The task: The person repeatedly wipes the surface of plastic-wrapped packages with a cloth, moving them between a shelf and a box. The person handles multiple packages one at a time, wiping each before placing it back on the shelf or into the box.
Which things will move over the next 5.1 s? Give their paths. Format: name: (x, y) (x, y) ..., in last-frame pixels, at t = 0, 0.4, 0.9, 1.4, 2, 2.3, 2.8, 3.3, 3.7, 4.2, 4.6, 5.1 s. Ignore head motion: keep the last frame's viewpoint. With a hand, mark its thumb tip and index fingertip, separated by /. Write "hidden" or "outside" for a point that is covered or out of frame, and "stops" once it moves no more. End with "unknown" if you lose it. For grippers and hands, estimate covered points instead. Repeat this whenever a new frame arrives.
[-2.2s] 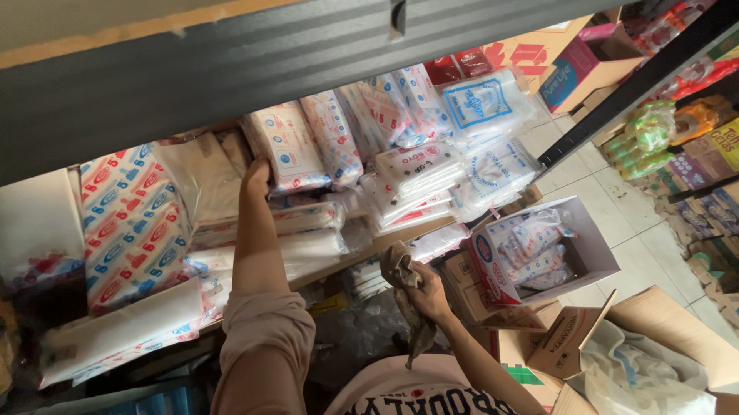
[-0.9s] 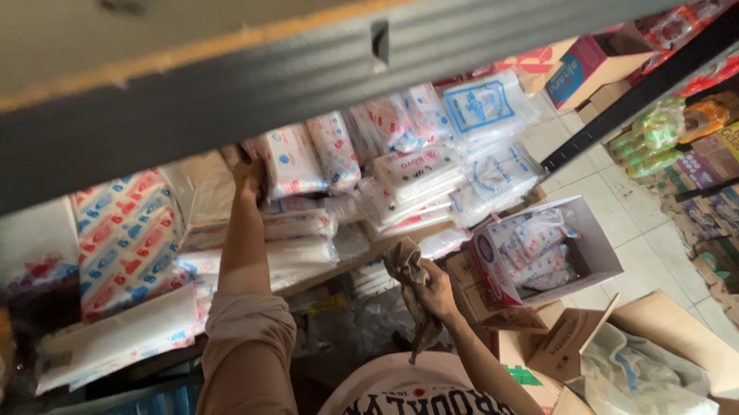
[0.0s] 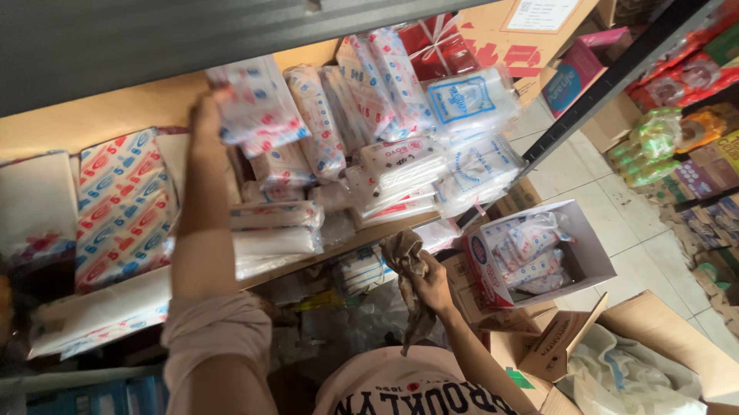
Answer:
brown wiping cloth: (410, 274) (405, 272) (338, 192) (307, 175) (340, 293) (329, 295) (315, 267) (350, 265) (392, 210) (374, 155) (389, 153) (403, 169)
red-and-blue printed plastic pack: (254, 101) (260, 123) (270, 125) (267, 116) (276, 127) (273, 133) (262, 131) (265, 134) (265, 134) (265, 134) (265, 134) hidden
left hand: (239, 117)/(227, 118) (254, 131)/(231, 137) (278, 193)/(261, 170) (281, 194)/(247, 158) (282, 169)/(273, 171) (249, 152)/(272, 151) (261, 151)/(255, 141) (216, 140)/(209, 137) (332, 186)/(325, 171) (378, 187)/(377, 161) (393, 179)/(370, 152) (461, 219)/(449, 212)
right hand: (406, 266)/(407, 253) (402, 263)/(402, 252) (339, 179)/(325, 178) (310, 162)/(298, 155) (334, 275)/(330, 264) (328, 285)/(321, 271) (319, 253)/(314, 251) (357, 251)/(353, 250) (409, 200)/(404, 197) (376, 164)/(399, 139) (409, 179)/(436, 148) (475, 257)/(482, 243)

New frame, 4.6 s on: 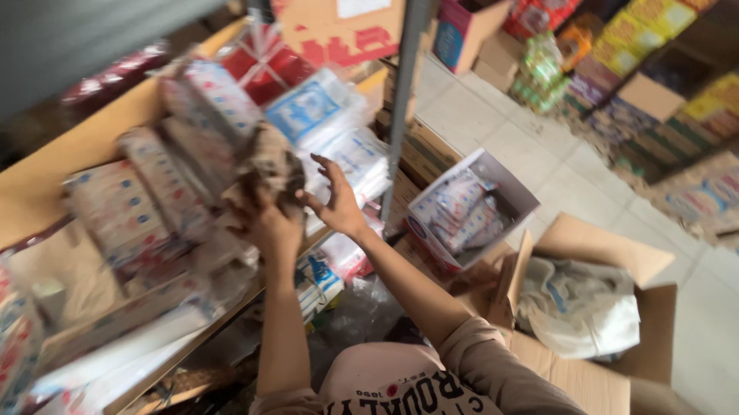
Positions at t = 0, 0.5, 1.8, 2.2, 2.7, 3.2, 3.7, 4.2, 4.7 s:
brown wiping cloth: (268, 173) (344, 180) stops
white 5-5 printed plastic pack: (448, 202) (448, 202) (465, 213) (456, 223) (458, 219) (465, 240) (455, 245) (454, 251) (458, 256)
white 5-5 printed plastic pack: (471, 224) (471, 224) (471, 224) (471, 224) (471, 224) (471, 224) (471, 224) (487, 183) (482, 189)
left hand: (287, 195)/(253, 177) (359, 217)/(344, 215) (462, 257)/(456, 252) (462, 258)/(456, 255) (447, 261)/(445, 264) (438, 248)/(445, 260) (446, 246)/(441, 248) (448, 253)/(442, 254) (452, 260)/(445, 260)
right hand: (297, 194)/(314, 153) (399, 239)/(404, 223) (467, 232)/(479, 238) (457, 234)/(467, 244) (459, 227)/(462, 232) (473, 252)/(472, 257) (477, 253)/(475, 257) (472, 241)/(485, 249) (471, 239)/(478, 249)

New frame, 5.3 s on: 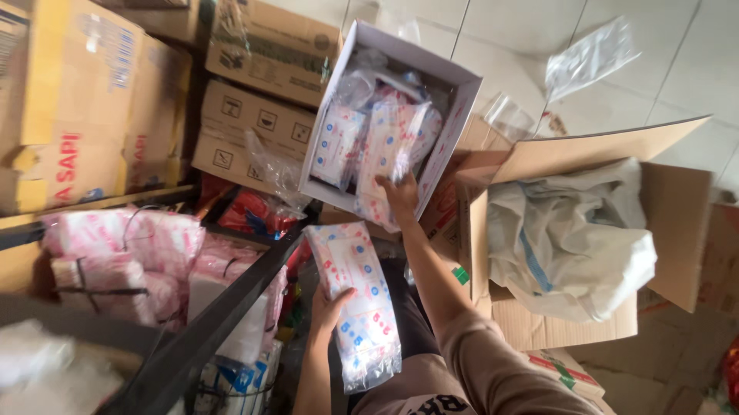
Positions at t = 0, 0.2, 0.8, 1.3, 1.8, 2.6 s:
white 5-5 printed plastic pack: (354, 303) (338, 337) (255, 396) outside outside outside
white 5-5 printed plastic pack: (390, 159) (395, 211) outside outside hidden hidden
left hand: (352, 290)/(339, 275) (337, 328)/(322, 307) outside/(220, 380) outside outside outside
right hand: (376, 177)/(395, 167) (384, 221)/(405, 201) outside outside unknown

